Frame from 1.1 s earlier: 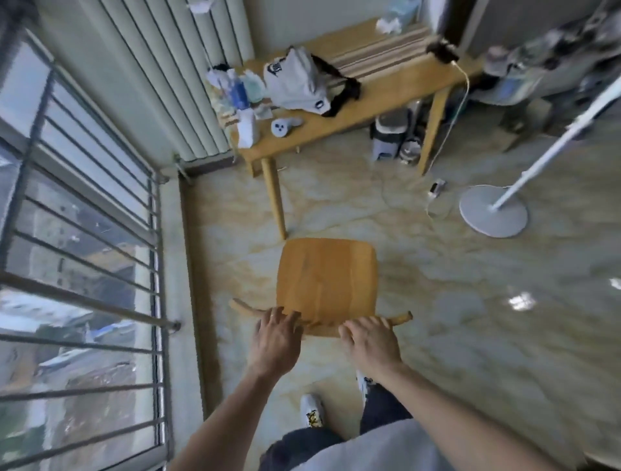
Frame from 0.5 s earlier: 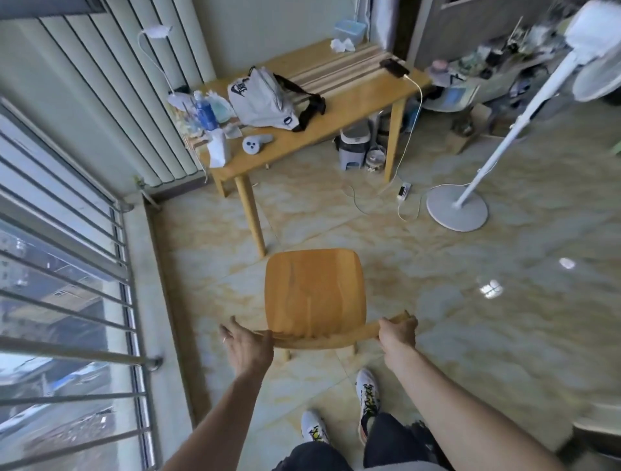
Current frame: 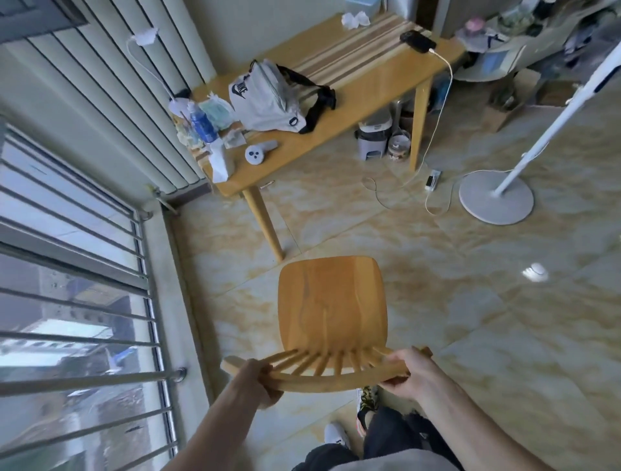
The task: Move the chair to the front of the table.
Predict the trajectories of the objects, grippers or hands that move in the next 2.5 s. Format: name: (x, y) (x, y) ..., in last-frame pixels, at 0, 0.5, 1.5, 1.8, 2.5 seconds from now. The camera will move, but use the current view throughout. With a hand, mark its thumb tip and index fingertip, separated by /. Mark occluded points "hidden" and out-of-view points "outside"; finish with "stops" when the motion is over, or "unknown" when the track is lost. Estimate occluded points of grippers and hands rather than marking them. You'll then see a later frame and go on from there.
wooden spindle-back chair: (331, 325) (321, 233) (315, 115) (331, 107) (337, 104)
left hand: (278, 373)/(272, 372) (269, 234)/(262, 239) (298, 125)/(296, 127) (314, 109)/(308, 131) (307, 116)/(298, 125)
right hand: (383, 368)/(385, 360) (356, 216)/(362, 223) (355, 100)/(356, 99) (361, 97)/(359, 103) (365, 93)/(369, 95)

